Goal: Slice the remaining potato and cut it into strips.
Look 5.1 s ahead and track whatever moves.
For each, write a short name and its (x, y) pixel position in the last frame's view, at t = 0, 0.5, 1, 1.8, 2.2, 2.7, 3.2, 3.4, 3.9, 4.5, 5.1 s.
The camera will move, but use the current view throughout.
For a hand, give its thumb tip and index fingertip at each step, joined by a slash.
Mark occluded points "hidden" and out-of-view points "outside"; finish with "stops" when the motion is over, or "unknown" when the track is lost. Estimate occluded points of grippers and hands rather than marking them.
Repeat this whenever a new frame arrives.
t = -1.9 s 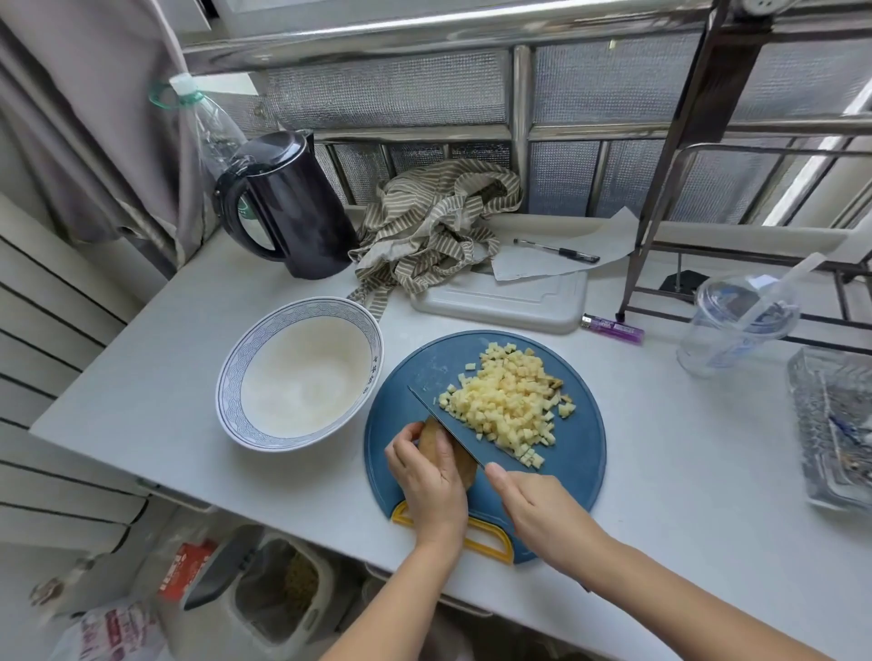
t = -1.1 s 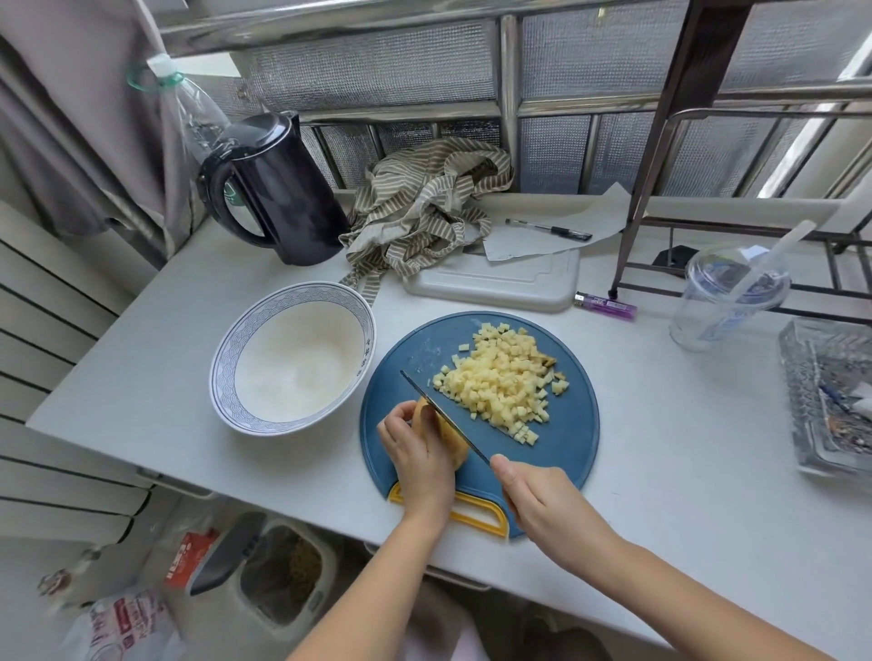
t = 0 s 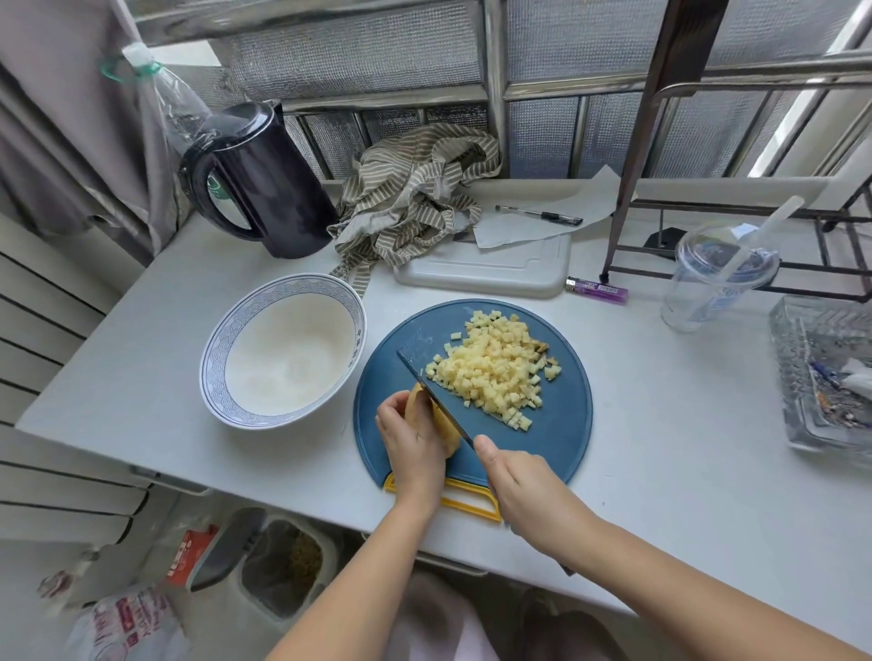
kitchen knife: (446, 412) (436, 410) (426, 405) (417, 400) (418, 397) (456, 423) (443, 413) (437, 405) (425, 387) (421, 387) (429, 393)
right hand: (476, 433)/(502, 494) (466, 434)/(494, 494) (456, 425)/(493, 484) (443, 421)/(479, 475) (440, 411)/(470, 465) (485, 450)/(516, 502) (471, 434)/(503, 490) (462, 423)/(494, 481) (454, 409)/(480, 459) (437, 403)/(467, 449) (459, 410)/(483, 458)

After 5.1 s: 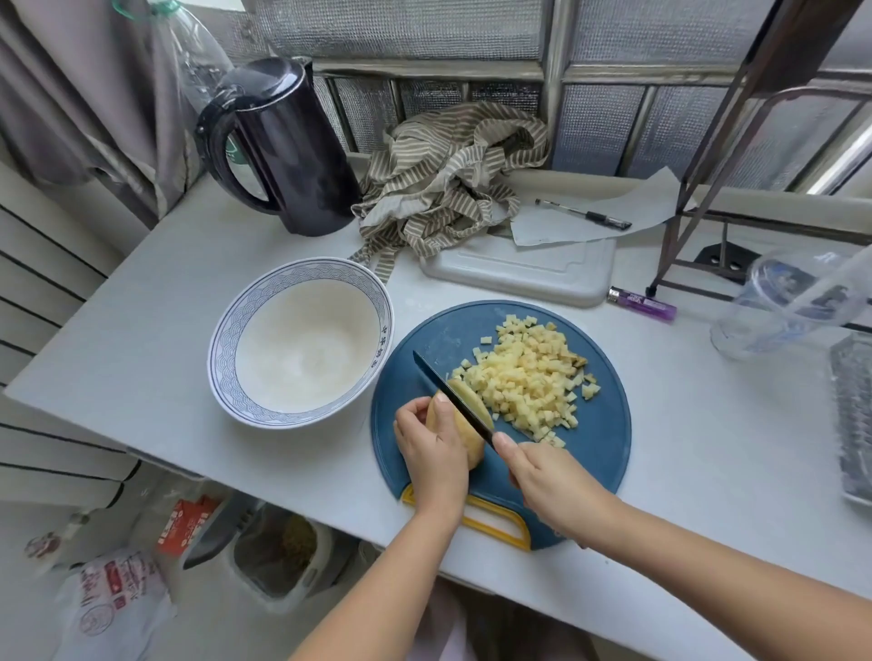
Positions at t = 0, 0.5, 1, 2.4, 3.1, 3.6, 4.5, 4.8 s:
kitchen knife: (462, 408) (467, 415) (463, 412) (490, 434) (485, 432) (484, 427) (472, 422) (486, 440)
left hand: (438, 395)/(434, 401) (443, 396)/(436, 402) (438, 398)/(434, 404) (463, 406)/(445, 410) (451, 402)/(443, 412) stops
right hand: (495, 430)/(516, 484) (496, 443)/(524, 492) (495, 437)/(521, 486) (538, 484)/(558, 531) (529, 484)/(549, 528) (527, 468)/(555, 520) (508, 461)/(536, 510) (527, 481)/(561, 532)

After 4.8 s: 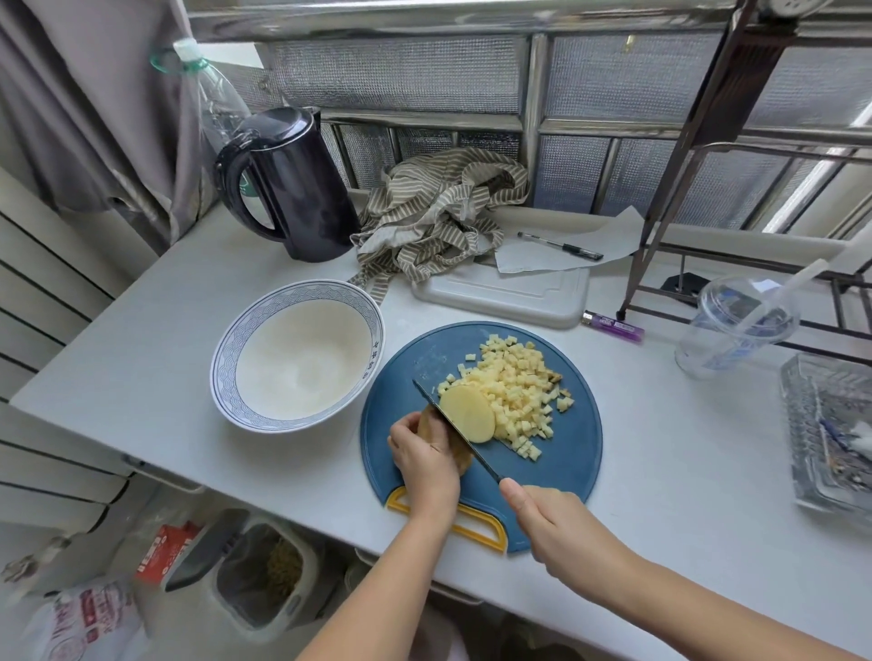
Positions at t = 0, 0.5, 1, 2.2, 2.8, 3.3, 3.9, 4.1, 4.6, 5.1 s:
kitchen knife: (465, 440) (462, 442) (450, 427) (439, 415) (454, 398) (451, 425) (453, 438) (455, 434) (446, 429) (441, 423)
right hand: (500, 477)/(531, 525) (499, 483)/(528, 527) (481, 458)/(514, 504) (466, 437)/(484, 485) (483, 420)/(507, 470) (488, 455)/(518, 505) (487, 475)/(514, 523) (489, 468)/(519, 519) (479, 463)/(511, 512) (471, 455)/(504, 500)

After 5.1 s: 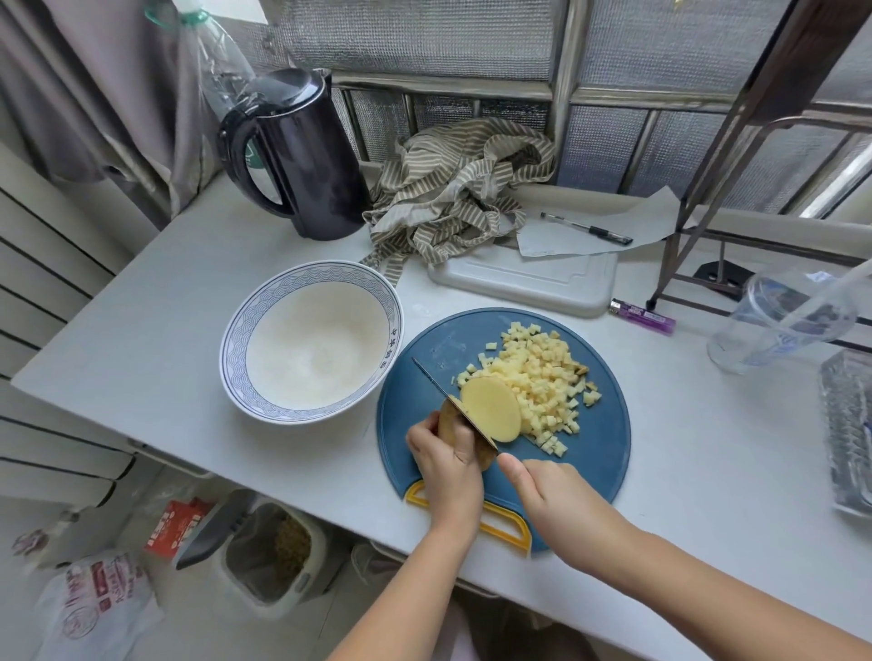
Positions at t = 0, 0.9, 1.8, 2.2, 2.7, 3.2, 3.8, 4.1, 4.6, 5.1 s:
kitchen knife: (466, 418) (483, 399) (485, 441) (482, 446) (483, 437) (467, 432) (464, 422) (460, 412) (474, 433) (470, 425)
left hand: (465, 419)/(444, 416) (470, 422)/(445, 415) (456, 416)/(453, 418) (451, 407)/(456, 432) (458, 407)/(453, 419) (449, 415)/(449, 422) (447, 411)/(444, 423) (461, 412)/(447, 418) (463, 411)/(445, 419) (457, 421)/(443, 424)
right hand: (499, 453)/(533, 501) (511, 428)/(534, 478) (530, 492)/(553, 536) (523, 497)/(543, 535) (524, 483)/(548, 529) (504, 470)/(537, 523) (496, 453)/(532, 506) (488, 440)/(518, 490) (504, 469)/(532, 528) (499, 466)/(525, 518)

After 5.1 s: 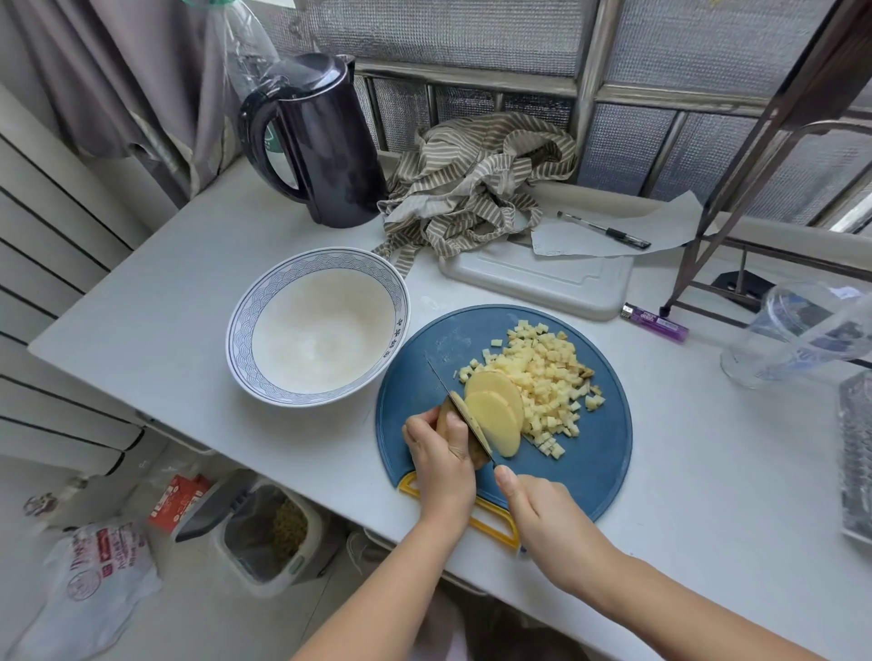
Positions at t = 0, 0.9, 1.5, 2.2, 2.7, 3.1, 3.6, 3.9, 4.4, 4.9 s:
kitchen knife: (469, 421) (464, 413) (460, 412) (462, 414) (461, 415) (486, 414) (473, 431) (479, 427) (481, 432) (484, 426)
left hand: (456, 416)/(443, 418) (461, 416)/(446, 417) (461, 414)/(445, 417) (450, 403)/(443, 412) (460, 415)/(446, 419) (448, 413)/(444, 416) (445, 408)/(444, 419) (443, 412)/(442, 422) (494, 442)/(453, 415) (475, 426)/(443, 402)
right hand: (496, 463)/(518, 518) (486, 448)/(507, 502) (482, 447)/(502, 495) (486, 446)/(509, 493) (484, 439)/(489, 482) (514, 444)/(534, 498) (514, 480)/(541, 527) (513, 472)/(540, 530) (513, 462)/(530, 520) (513, 461)/(529, 520)

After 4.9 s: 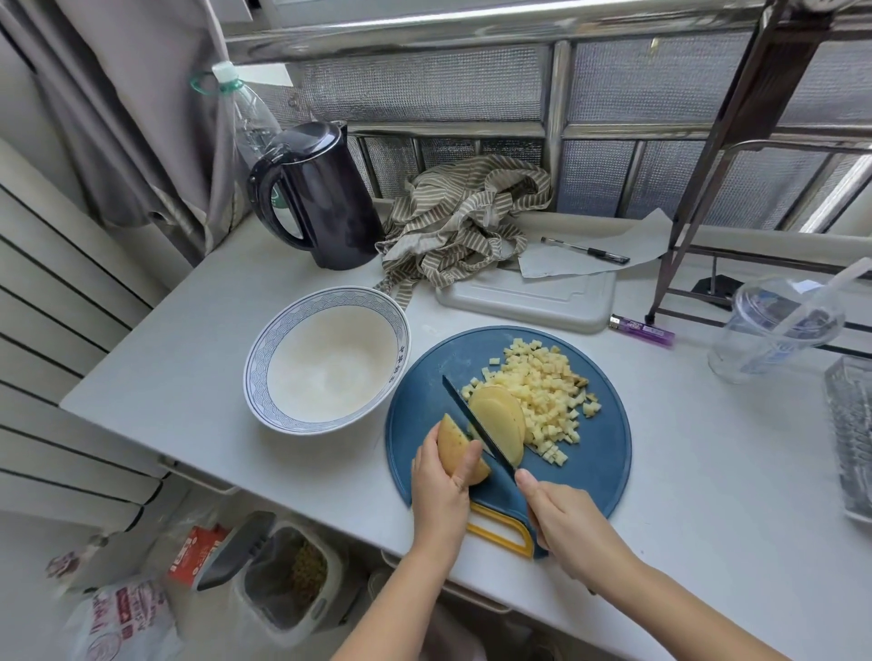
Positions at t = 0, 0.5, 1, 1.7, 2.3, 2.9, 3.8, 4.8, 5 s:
kitchen knife: (486, 438) (483, 441) (485, 451) (487, 458) (485, 447) (475, 439) (466, 428) (474, 438) (470, 432)
left hand: (478, 438)/(448, 420) (470, 435)/(446, 418) (464, 429)/(457, 423) (463, 422)/(462, 443) (462, 432)/(458, 430) (463, 428)/(455, 433) (470, 428)/(454, 434) stops
right hand: (517, 469)/(537, 525) (516, 475)/(541, 533) (524, 495)/(546, 539) (525, 502)/(547, 549) (516, 483)/(549, 537) (509, 469)/(541, 525) (494, 456)/(519, 513) (499, 466)/(522, 523) (497, 460)/(516, 518)

